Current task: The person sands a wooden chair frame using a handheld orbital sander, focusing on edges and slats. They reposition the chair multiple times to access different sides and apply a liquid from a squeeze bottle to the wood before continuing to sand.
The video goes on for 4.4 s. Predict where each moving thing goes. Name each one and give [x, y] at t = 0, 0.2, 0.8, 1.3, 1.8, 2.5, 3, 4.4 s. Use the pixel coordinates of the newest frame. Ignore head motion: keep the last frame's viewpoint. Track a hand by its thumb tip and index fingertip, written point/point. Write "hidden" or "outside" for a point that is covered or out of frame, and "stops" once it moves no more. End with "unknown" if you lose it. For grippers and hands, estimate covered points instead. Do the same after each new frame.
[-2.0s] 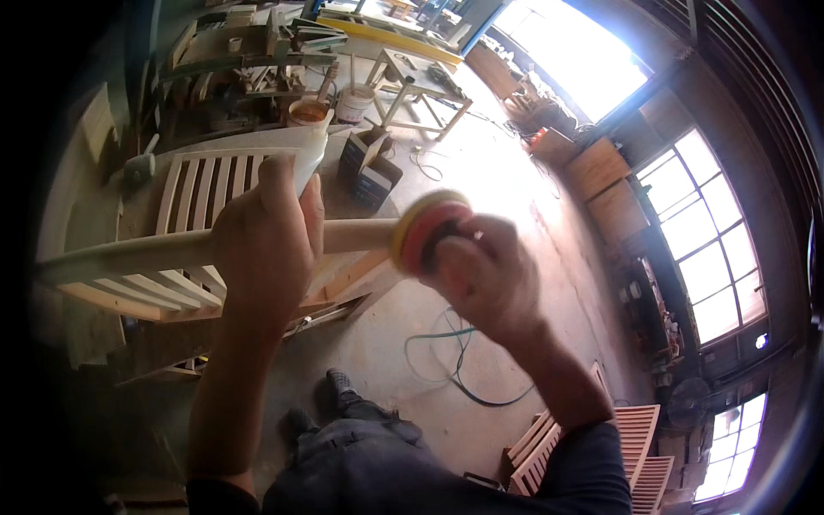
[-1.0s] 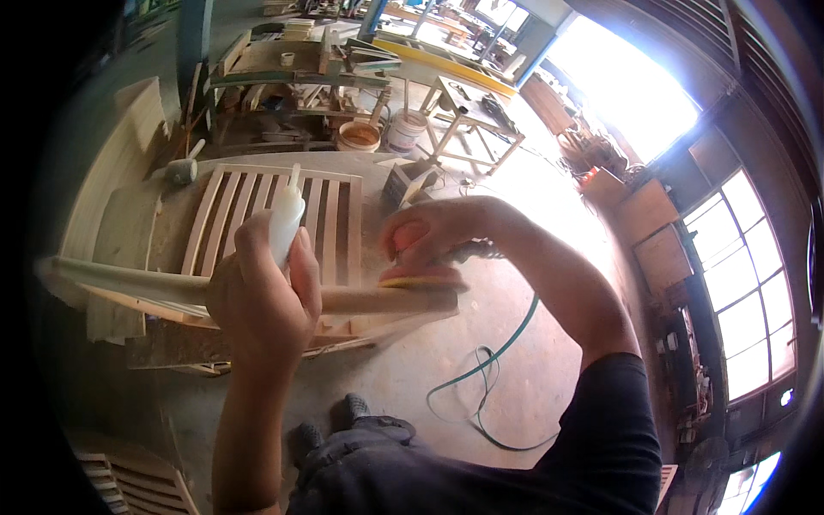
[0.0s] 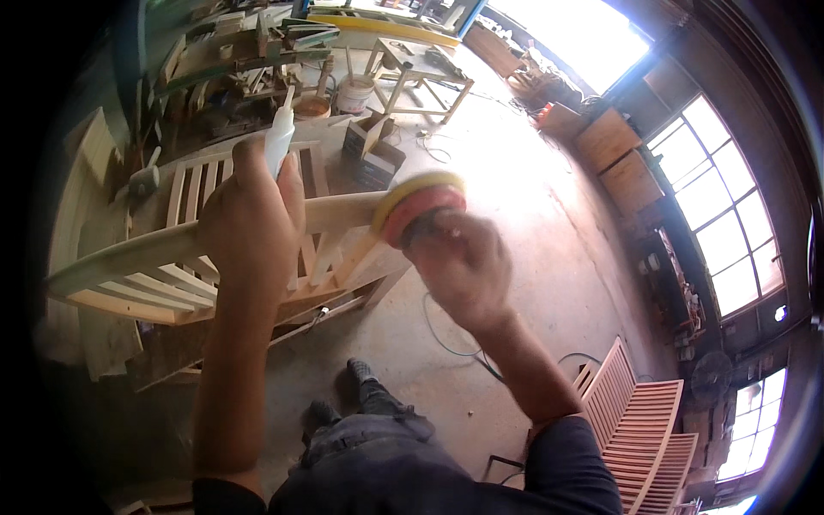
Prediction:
red and yellow orbital sander: [422, 216] [415, 199] [382, 195] [397, 178] [410, 219] [414, 207] [383, 177] [380, 271]
white squeeze bottle: [278, 139] [276, 139] [249, 157] [258, 152] [271, 142] [269, 146] [239, 166] [239, 152]
left hand: [286, 161]/[260, 143] [286, 163]/[258, 142] [265, 169]/[237, 150] [270, 163]/[247, 146] [281, 162]/[254, 143] [276, 162]/[249, 143] [259, 170]/[225, 153] [254, 160]/[227, 144]
right hand: [424, 256]/[415, 243] [426, 226]/[422, 181] [379, 204]/[358, 202] [392, 192]/[375, 180] [413, 257]/[399, 244] [412, 250]/[407, 231] [369, 184]/[351, 177] [365, 299]/[383, 277]

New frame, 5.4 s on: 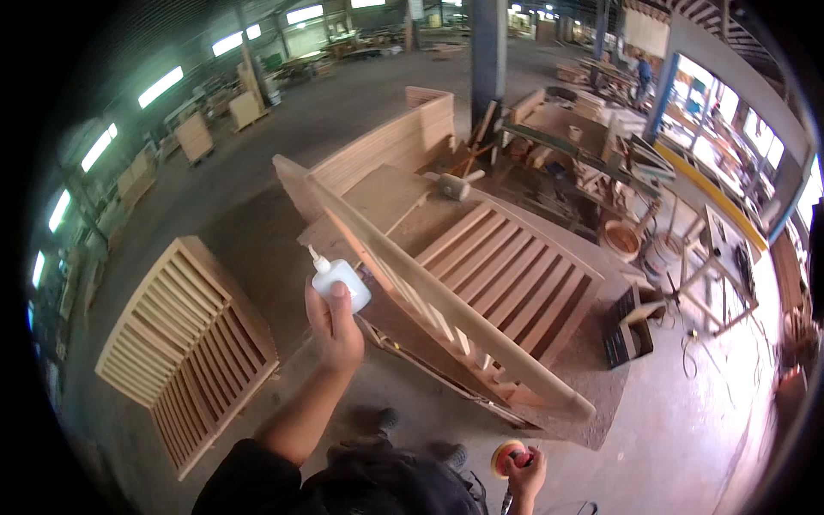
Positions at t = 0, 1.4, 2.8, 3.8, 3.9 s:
red and yellow orbital sander: [512, 460] [414, 373] [339, 343] [367, 278] [364, 272]
white squeeze bottle: [339, 283] [332, 245] stops
slatted wooden chair frame: [451, 309] [434, 282] [474, 331] [463, 318] [463, 318]
left hand: [339, 281]/[340, 273] [352, 241]/[370, 232] [403, 358]/[404, 348] [406, 352]/[405, 345] [405, 349]/[404, 342]
right hand: [506, 461]/[530, 449] [398, 364]/[479, 388] [319, 336]/[345, 367] [362, 272]/[393, 264] [358, 269]/[388, 258]

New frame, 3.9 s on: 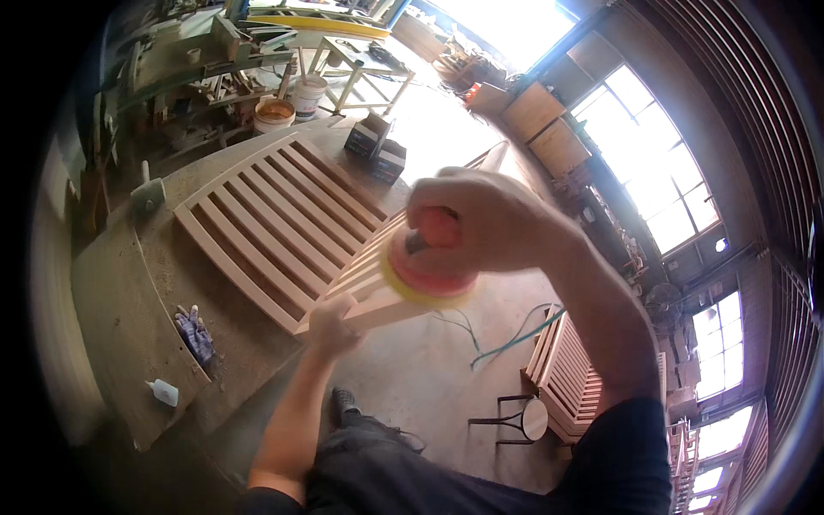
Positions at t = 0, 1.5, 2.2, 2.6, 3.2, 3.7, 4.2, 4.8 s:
red and yellow orbital sander: [431, 255] [395, 262] [446, 294] [397, 313] [373, 249] [394, 280] [370, 322] [445, 368]
slatted wooden chair frame: [348, 257] [348, 257] [348, 257] [348, 257] [348, 257] [348, 257] [348, 257] [341, 228]
left hand: [368, 313]/[356, 313] [363, 311]/[347, 315] [349, 323]/[351, 293] [373, 327]/[374, 294] [333, 319]/[329, 321] [344, 321]/[347, 312] [347, 345]/[349, 305] [308, 323]/[298, 318]
right hand: [424, 261]/[428, 225] [368, 288]/[371, 262] [413, 317]/[467, 284] [371, 335]/[418, 313] [353, 277]/[353, 252] [388, 280]/[387, 245] [359, 350]/[382, 316] [441, 368]/[460, 345]

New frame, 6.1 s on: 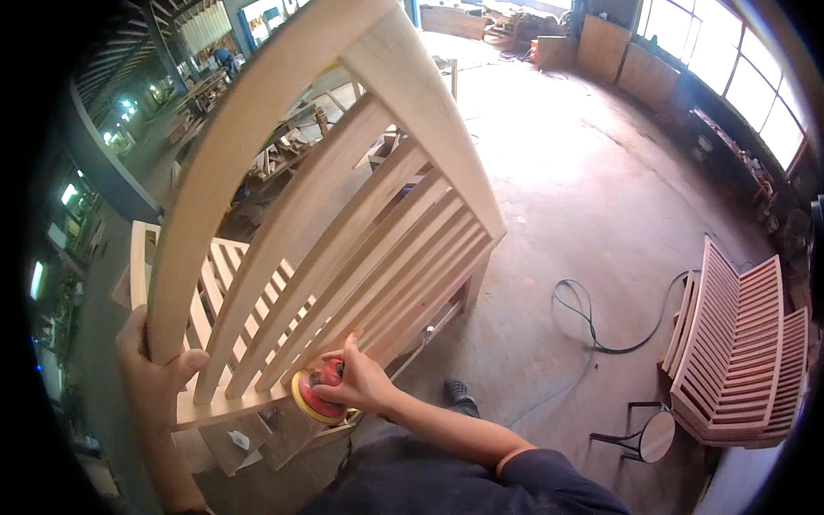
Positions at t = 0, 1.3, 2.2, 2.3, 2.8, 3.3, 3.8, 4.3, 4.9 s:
red and yellow orbital sander: [323, 390] [478, 112] [210, 264] [211, 256] [240, 235] [261, 207] [243, 218] [248, 209] [246, 226]
slatted wooden chair frame: [328, 251] [304, 216] [261, 258] stops
left hand: [201, 354]/[171, 321] [261, 266]/[214, 236] [298, 274]/[246, 249] [294, 282]/[244, 249] [296, 280]/[258, 258] [294, 278]/[256, 258] stops
right hand: [314, 390]/[356, 333] [479, 115]/[478, 72] [223, 275]/[193, 241] [220, 267]/[196, 231] [255, 247]/[228, 211] [275, 226]/[248, 192] [252, 230]/[235, 197] [255, 221]/[240, 189] [257, 238]/[235, 203]

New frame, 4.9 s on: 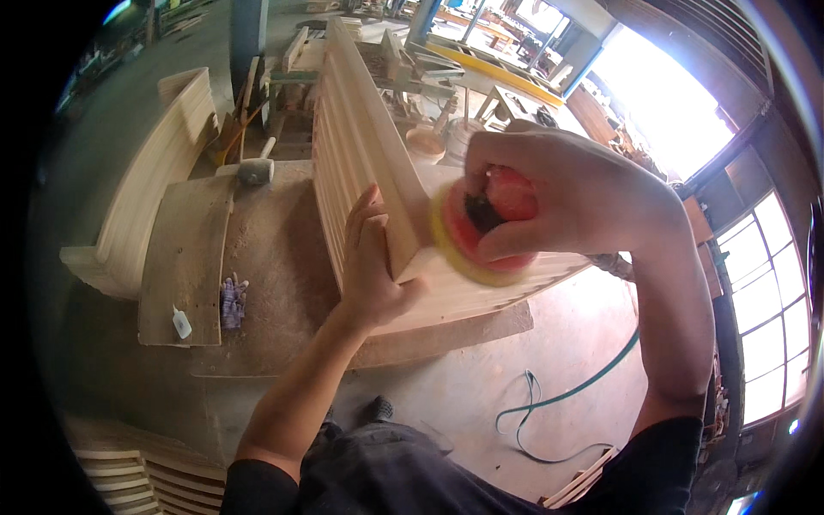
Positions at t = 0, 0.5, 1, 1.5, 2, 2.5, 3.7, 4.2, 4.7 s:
red and yellow orbital sander: [488, 221] [498, 219] [515, 207] [482, 222] [505, 224] [520, 209] [506, 210] [455, 215] [607, 271]
right hand: [496, 247]/[489, 187] [500, 247]/[492, 181] [506, 230]/[507, 171] [486, 250]/[487, 182] [499, 247]/[500, 188] [508, 229]/[510, 174] [500, 241]/[493, 175] [450, 236]/[451, 172] [600, 286]/[634, 243]

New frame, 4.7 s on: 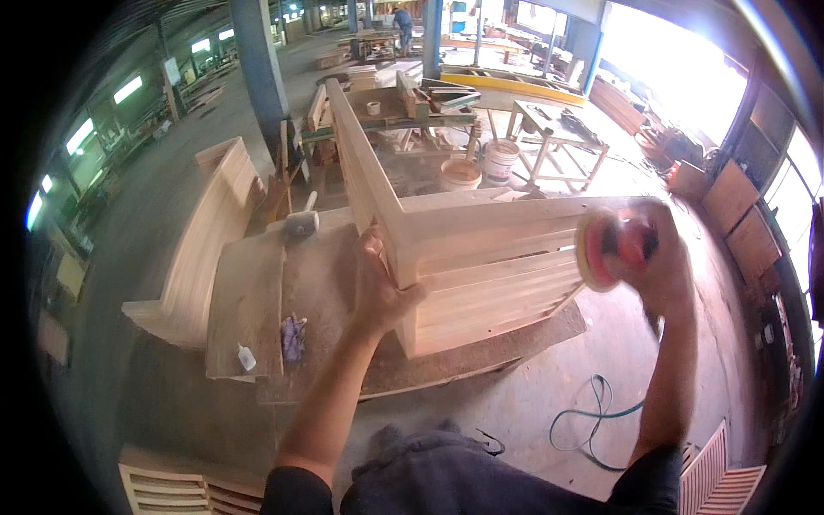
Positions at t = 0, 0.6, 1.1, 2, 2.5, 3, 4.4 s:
red and yellow orbital sander: [614, 247] [544, 370] [492, 212] [580, 256] [401, 295] [399, 287] [388, 308]
left hand: [433, 275]/[400, 232] [408, 198]/[409, 193] [402, 153]/[388, 177] [431, 153]/[391, 188] [455, 194]/[400, 206] [454, 192]/[401, 203] [451, 194]/[402, 212]
right hand: [610, 265]/[635, 212] [536, 386]/[561, 357] [492, 215]/[489, 175] [566, 276]/[611, 252] [383, 315]/[416, 310] [378, 307]/[410, 300] [368, 329]/[399, 318]

